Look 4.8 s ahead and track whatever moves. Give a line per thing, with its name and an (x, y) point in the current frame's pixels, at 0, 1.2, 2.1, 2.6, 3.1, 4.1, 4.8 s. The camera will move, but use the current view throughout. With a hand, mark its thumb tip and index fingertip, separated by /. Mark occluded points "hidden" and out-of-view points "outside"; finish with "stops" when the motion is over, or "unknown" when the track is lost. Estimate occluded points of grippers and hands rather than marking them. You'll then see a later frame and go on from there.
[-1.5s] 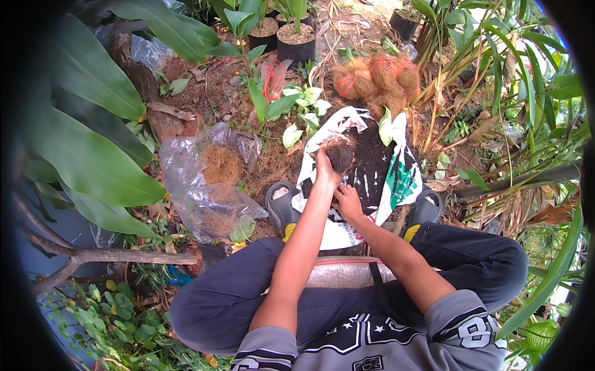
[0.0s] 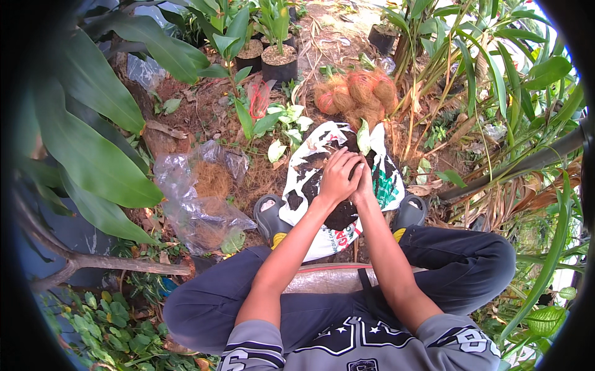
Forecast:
soil ball with seedling: (354, 171) (351, 164) (359, 166) (351, 174) (357, 169) (381, 161) (376, 164)
left hand: (360, 167)/(358, 159) (353, 157)/(344, 145) (365, 164)/(360, 149) (357, 170)/(359, 165) (331, 173)/(328, 166) (349, 173)/(333, 162) (347, 179)/(344, 180)
right hand: (362, 156)/(350, 154) (363, 155)/(354, 153) (367, 156)/(357, 150) (354, 162)/(350, 158) (366, 159)/(360, 153) (394, 152)/(389, 145) (390, 155)/(385, 150)

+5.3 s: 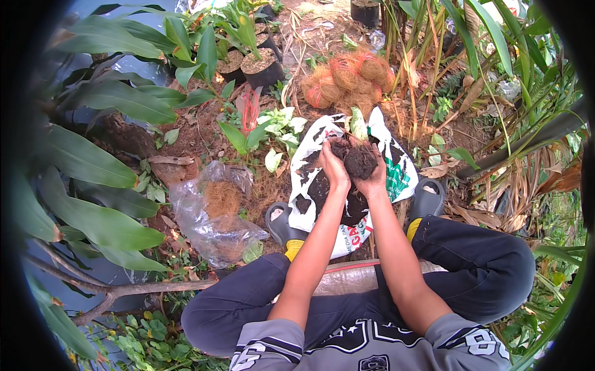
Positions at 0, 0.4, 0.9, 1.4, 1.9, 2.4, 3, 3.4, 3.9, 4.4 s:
soil ball with seedling: (360, 161) (363, 156) (357, 162) (347, 162) (328, 167) (319, 170) (326, 167) (330, 171) (333, 169) (351, 163)
left hand: (325, 142)/(340, 142) (357, 150)/(358, 136) (366, 158)/(367, 152) (341, 155)/(338, 145) (313, 158)/(325, 151) (302, 157)/(312, 149) (310, 160)/(321, 152) (314, 164)/(324, 157) (323, 157)/(333, 150) (331, 140)/(337, 145)
right hand: (376, 146)/(364, 140) (373, 140)/(362, 134) (362, 149)/(354, 145) (354, 148)/(347, 147) (360, 158)/(360, 156) (345, 149)/(362, 139) (347, 182)/(350, 180) (360, 148)/(352, 154) (333, 152)/(331, 147) (357, 148)/(346, 145)

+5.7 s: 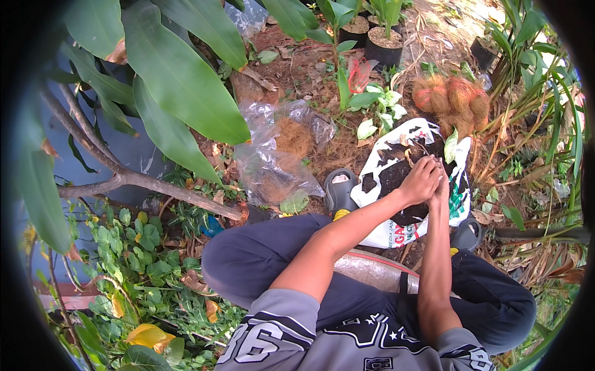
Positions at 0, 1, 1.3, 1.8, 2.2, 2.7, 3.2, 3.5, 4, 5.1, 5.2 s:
soil ball with seedling: (430, 174) (438, 171) (439, 172) (444, 170) (446, 171) (443, 170) (442, 168) (444, 168) (445, 170) (449, 169) (444, 169)
bunch of brown coconut fiber: (293, 138) (287, 140) (282, 134) (287, 132) (297, 139) (290, 113) (264, 117) (274, 99) (237, 87) (247, 74) (236, 81)
left hand: (441, 180)/(440, 171) (281, 130)/(267, 124) (277, 118)/(270, 117) (275, 114)/(276, 113) (310, 123)/(293, 122) (272, 102)/(272, 102) (245, 100)/(246, 97) (231, 89)/(234, 84) (214, 75)/(218, 71) (190, 52)/(200, 45) (195, 60)/(205, 54)
right hand: (442, 161)/(436, 158) (455, 158)/(449, 157) (454, 160)/(448, 157) (458, 160)/(452, 156) stops

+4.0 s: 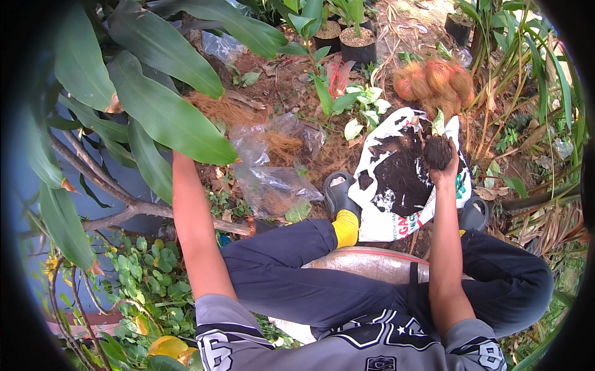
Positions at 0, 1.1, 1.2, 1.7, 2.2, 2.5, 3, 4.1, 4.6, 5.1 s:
soil ball with seedling: (437, 153) (442, 151) (436, 152) (436, 152) hidden hidden hidden (385, 119) (417, 133) (421, 133)
bunch of brown coconut fiber: (226, 111) (231, 99) (222, 107) (298, 93) (428, 164) (434, 159) (423, 149) (393, 138) (421, 140) (426, 137)
left hand: (203, 104)/(206, 99) (177, 87)/(184, 80) (183, 94)/(190, 87) (261, 84)/(270, 81) (414, 147)/(410, 127) (426, 148)/(412, 120) (405, 122)/(413, 121) (374, 106)/(388, 101) (405, 122)/(410, 116) (403, 115)/(406, 113)
right hand: (451, 139)/(443, 134) (453, 139)/(446, 134) (449, 139)/(442, 135) (444, 138)/(437, 135) (438, 143)/(422, 132) (438, 138)/(425, 128) (419, 126)/(416, 122) (382, 164)/(411, 132) (415, 129)/(429, 115) (422, 127)/(428, 116)

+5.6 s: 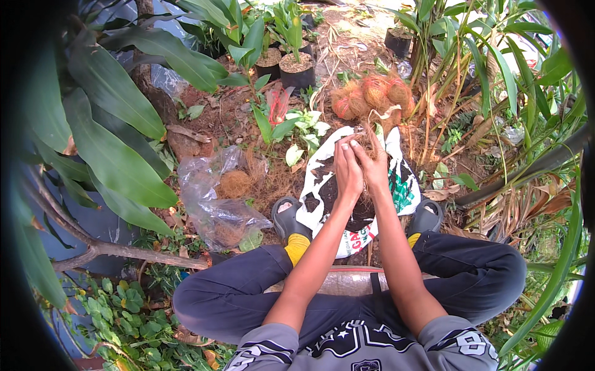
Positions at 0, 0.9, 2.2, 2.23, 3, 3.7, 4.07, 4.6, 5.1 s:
soil ball with seedling: (361, 154) (367, 163) hidden hidden hidden (352, 160) (361, 164) (355, 165) (350, 165)
bunch of brown coconut fiber: (362, 154) (367, 163) (366, 172) (366, 173) (365, 174) (352, 161) (361, 165) (354, 165) (350, 166)
left hand: (345, 144)/(352, 139) (374, 166)/(367, 150) (366, 156)/(365, 142) (367, 157)/(365, 143) (360, 155)/(359, 141) (361, 151)/(351, 147) (374, 176)/(361, 152) (360, 150)/(353, 153) (335, 146)/(342, 146)
right hand: (353, 144)/(362, 129) (372, 144)/(366, 143) (373, 143)/(361, 141) (372, 144)/(361, 142) (367, 147)/(358, 145) (366, 140)/(351, 140) (371, 140)/(362, 139) (353, 150)/(346, 143) (358, 146)/(352, 139)

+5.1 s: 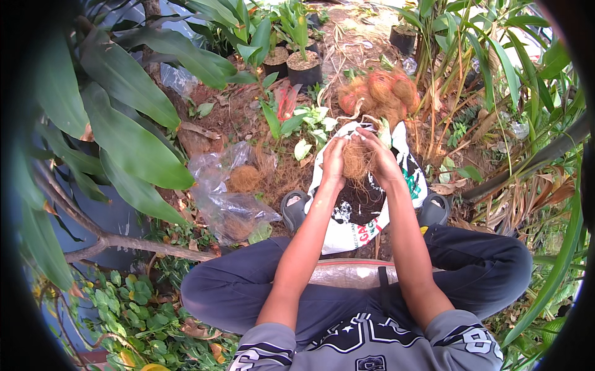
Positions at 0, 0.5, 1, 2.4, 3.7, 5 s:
soil ball with seedling: (357, 158) (345, 154) (277, 145) (238, 163) (288, 165) (320, 168)
bunch of brown coconut fiber: (357, 159) (345, 154) (277, 145) (238, 163) (288, 165) (320, 168)
red string: hidden hidden hidden (285, 64) (330, 158) (356, 169)
left hand: (342, 139)/(349, 139) (343, 135)/(346, 133) (266, 131)/(273, 128) (219, 157)/(226, 151) (284, 144)/(291, 142) (320, 152)/(324, 147)
right hand: (365, 138)/(359, 132) (352, 144)/(351, 132) (363, 142)/(361, 137) (309, 6)/(303, 7) (350, 164)/(349, 165) (367, 124)/(359, 126)

